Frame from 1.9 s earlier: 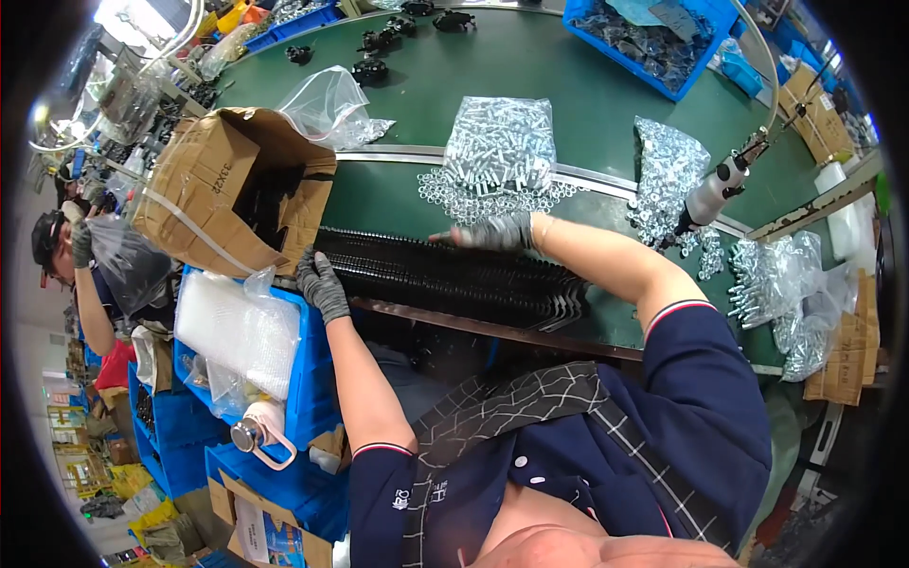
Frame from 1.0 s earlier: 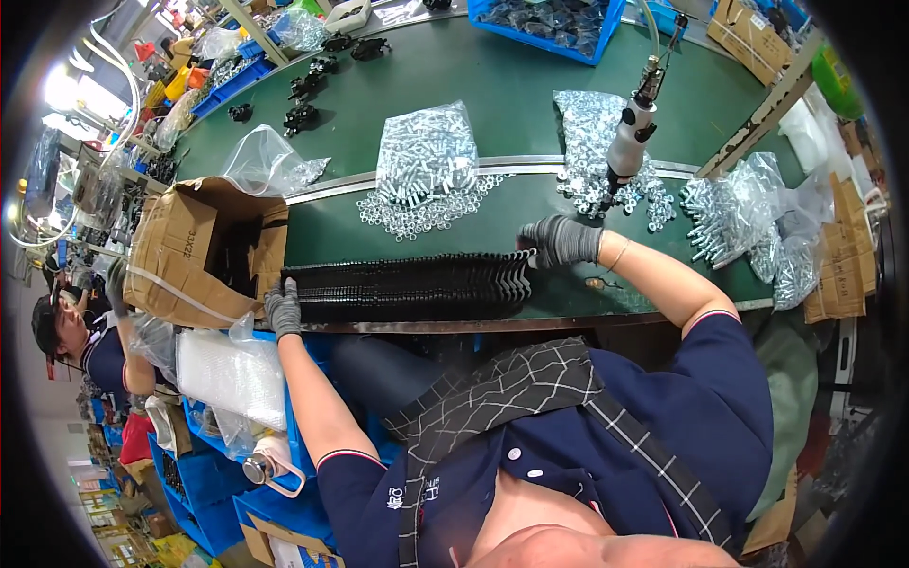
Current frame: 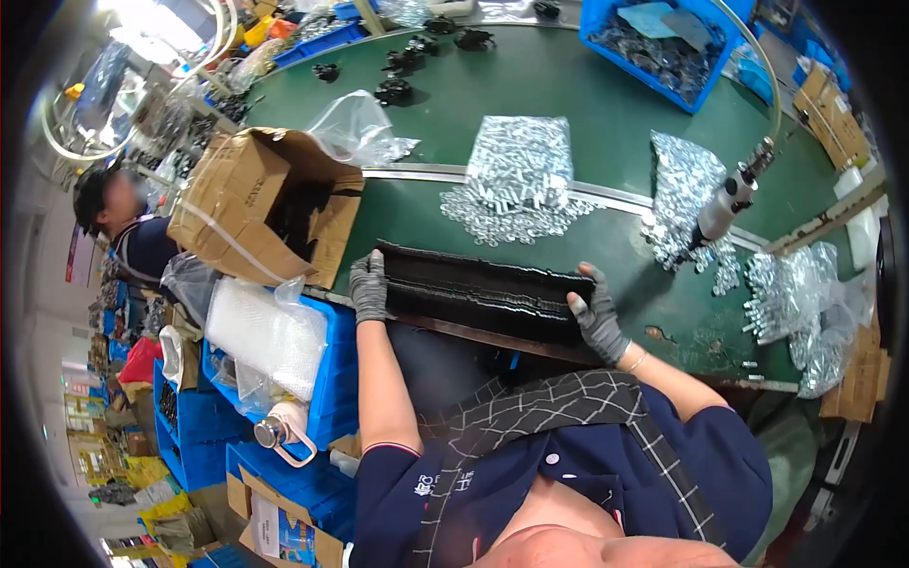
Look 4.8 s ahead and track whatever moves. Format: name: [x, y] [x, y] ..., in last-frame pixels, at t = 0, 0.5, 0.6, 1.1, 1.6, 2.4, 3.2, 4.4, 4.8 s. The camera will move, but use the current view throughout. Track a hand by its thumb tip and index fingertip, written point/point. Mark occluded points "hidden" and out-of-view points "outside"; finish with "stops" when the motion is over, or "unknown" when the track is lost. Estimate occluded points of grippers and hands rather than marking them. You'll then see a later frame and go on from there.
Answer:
row of black metal plates: [480, 295] [436, 297] [431, 301] [436, 314] [440, 322] [471, 309] [480, 300] [475, 269] [458, 301]
left hand: [374, 251]/[373, 256] [337, 266]/[335, 264] [329, 271]/[330, 267] [356, 279]/[331, 257] [334, 278]/[323, 268] [351, 254]/[346, 244] [344, 252]/[338, 263] [344, 211]/[341, 219] [348, 256]/[331, 242]
right hand: [570, 294]/[577, 267] [526, 310]/[537, 275] [522, 315]/[534, 279] [517, 323]/[539, 280] [536, 335]/[550, 291] [576, 323]/[585, 292] [601, 323]/[608, 293] [589, 300]/[595, 273] [554, 302]/[559, 271]

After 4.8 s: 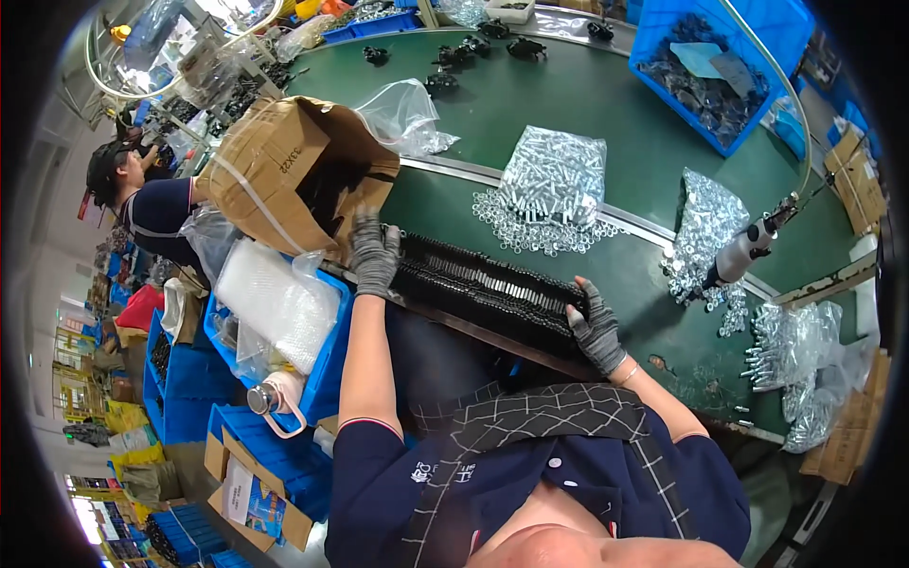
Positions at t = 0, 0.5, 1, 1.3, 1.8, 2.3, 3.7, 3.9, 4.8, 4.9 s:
row of black metal plates: [483, 290] [478, 287] [475, 285] [481, 281] [511, 280] [514, 279] [507, 286] [505, 299] [491, 301] [489, 301]
left hand: [384, 227]/[369, 211] [426, 250]/[405, 216] [397, 235]/[371, 215] [485, 268]/[479, 223] [529, 277]/[530, 228] [567, 330]/[587, 283] [572, 341]/[594, 286] [534, 322]/[552, 266] [487, 285]/[479, 232] unknown
right hand: [574, 307]/[583, 278] [563, 311]/[580, 275] [560, 313]/[579, 276] [584, 306]/[598, 273] [596, 289]/[597, 271] [604, 285]/[610, 260] [600, 308]/[594, 286] [601, 314]/[595, 292] unknown

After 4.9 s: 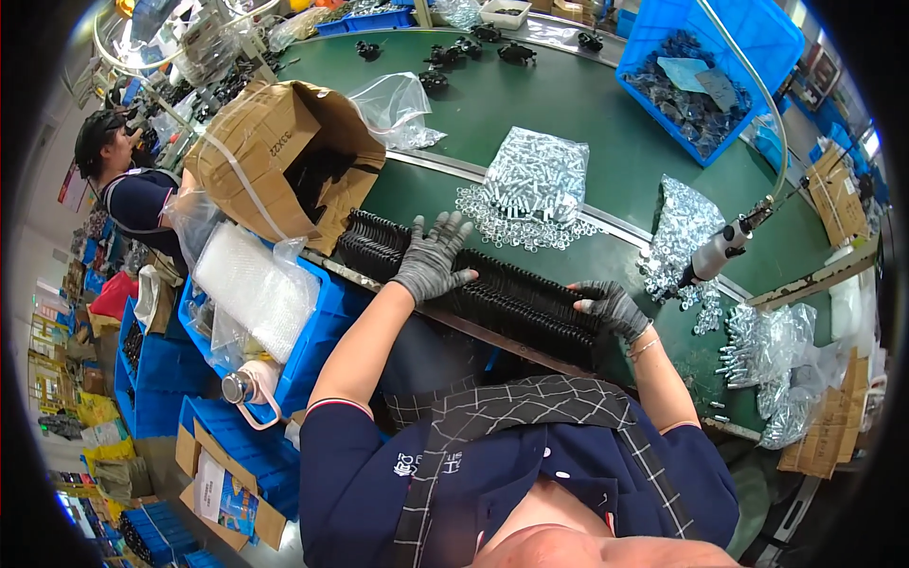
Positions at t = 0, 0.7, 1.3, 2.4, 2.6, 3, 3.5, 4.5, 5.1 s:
row of black metal plates: [472, 287] [477, 302] [488, 290] [546, 278] [553, 278] [560, 283] [573, 285] [437, 235] [479, 280]
right hand: [577, 308]/[569, 291] [575, 325]/[569, 308] [585, 307]/[579, 292] [637, 299]/[635, 281] [632, 297]/[629, 281] [649, 301]/[649, 284] [680, 311]/[688, 291] [641, 295]/[638, 264] [650, 335]/[648, 301]

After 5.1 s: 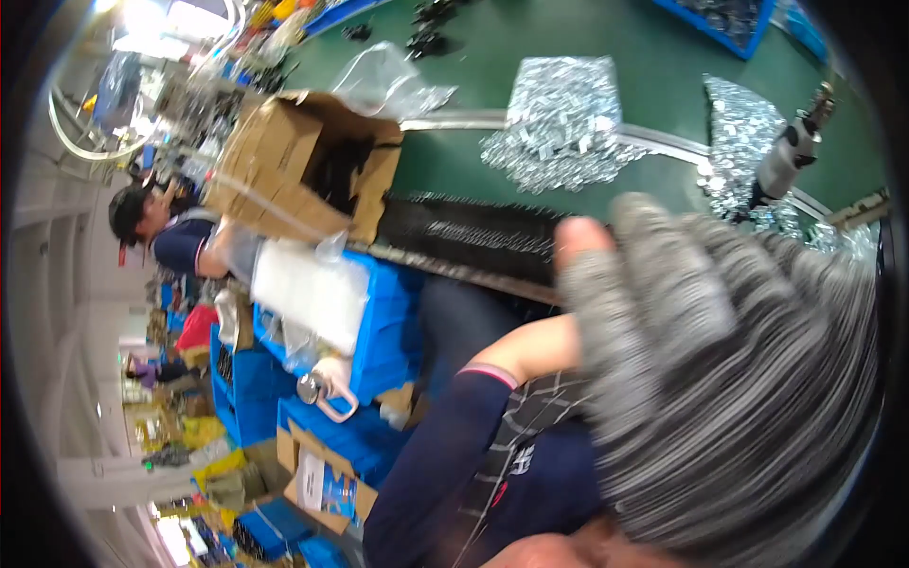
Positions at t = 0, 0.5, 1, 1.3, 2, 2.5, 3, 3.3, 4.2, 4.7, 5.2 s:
row of black metal plates: [511, 244] [501, 245] [485, 228] [487, 228] [535, 238] [553, 251] hidden hidden hidden [547, 245] [540, 245]
left hand: [692, 374]/[719, 342] [700, 358]/[724, 354] [666, 250]/[692, 248] [661, 242]/[686, 237] [676, 327]/[718, 311] [691, 349]/[734, 332] unknown
right hand: [699, 325]/[695, 270] [551, 107]/[551, 83] [529, 60]/[539, 54] [503, 39]/[508, 37] [627, 185]/[612, 157] [665, 188]/[647, 161] [677, 181]/[650, 155] [675, 179]/[651, 152] [667, 178]/[637, 152] [665, 173]/[648, 161] [605, 171]/[603, 161]

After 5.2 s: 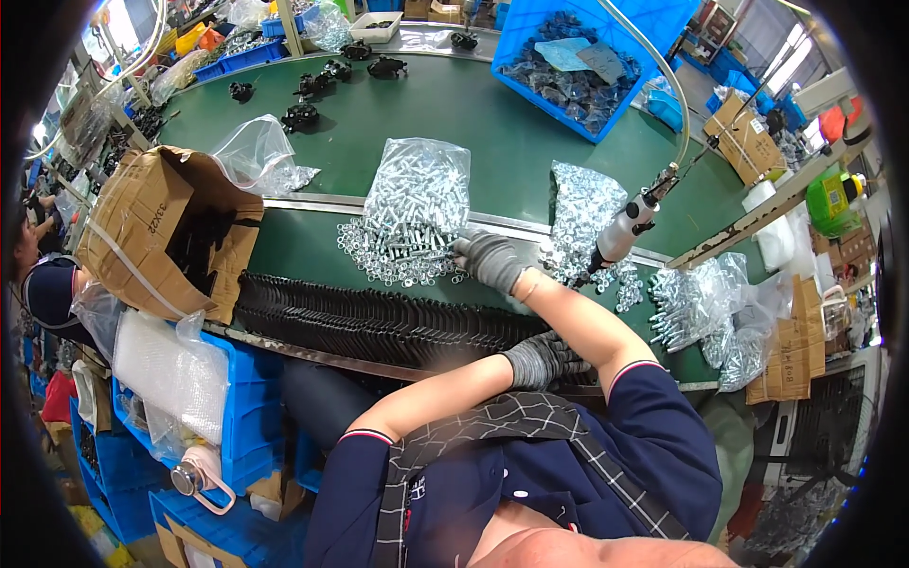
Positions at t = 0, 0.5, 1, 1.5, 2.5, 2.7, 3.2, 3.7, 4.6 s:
row of black metal plates: [403, 328] [414, 325] [421, 326] [450, 321] [457, 318] [454, 320] [440, 322] [428, 325] [450, 322]
silver bolt: hidden [513, 267] [513, 274] [601, 302] hidden hidden hidden hidden hidden
silver bolt: hidden hidden hidden hidden hidden hidden hidden [524, 255] [590, 310]
left hand: [558, 385]/[590, 362] [559, 380]/[586, 358] [567, 377]/[591, 352] [576, 367]/[597, 344] [589, 364]/[596, 349] [591, 364]/[600, 350] [590, 371]/[608, 350] [580, 375]/[594, 353] [582, 369]/[598, 345]
right hand: [459, 255]/[458, 246] [515, 267]/[514, 262] [517, 273]/[515, 271] [590, 307]/[591, 297] [591, 311]/[600, 308] [591, 312]/[602, 310] [488, 270]/[491, 261] [526, 259]/[523, 256] [592, 312]/[593, 305]

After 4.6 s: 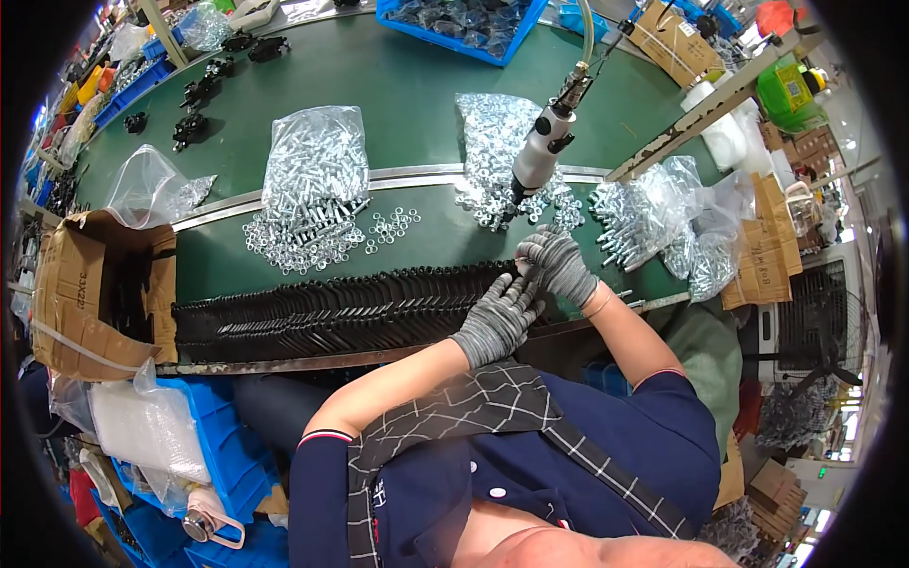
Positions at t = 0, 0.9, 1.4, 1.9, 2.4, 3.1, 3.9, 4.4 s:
row of black metal plates: [361, 315] [364, 314] [363, 314] [352, 318] [343, 326] [342, 325] [357, 319] [368, 311]
silver bolt: hidden hidden hidden hidden hidden [411, 220] [510, 259] [515, 267]
right hand: [523, 266]/[522, 258] [518, 270]/[524, 253] [518, 269]/[519, 248] [469, 253]/[470, 233] [375, 207]/[372, 206] [420, 225]/[414, 220] [508, 263]/[505, 251] [519, 268]/[518, 258]

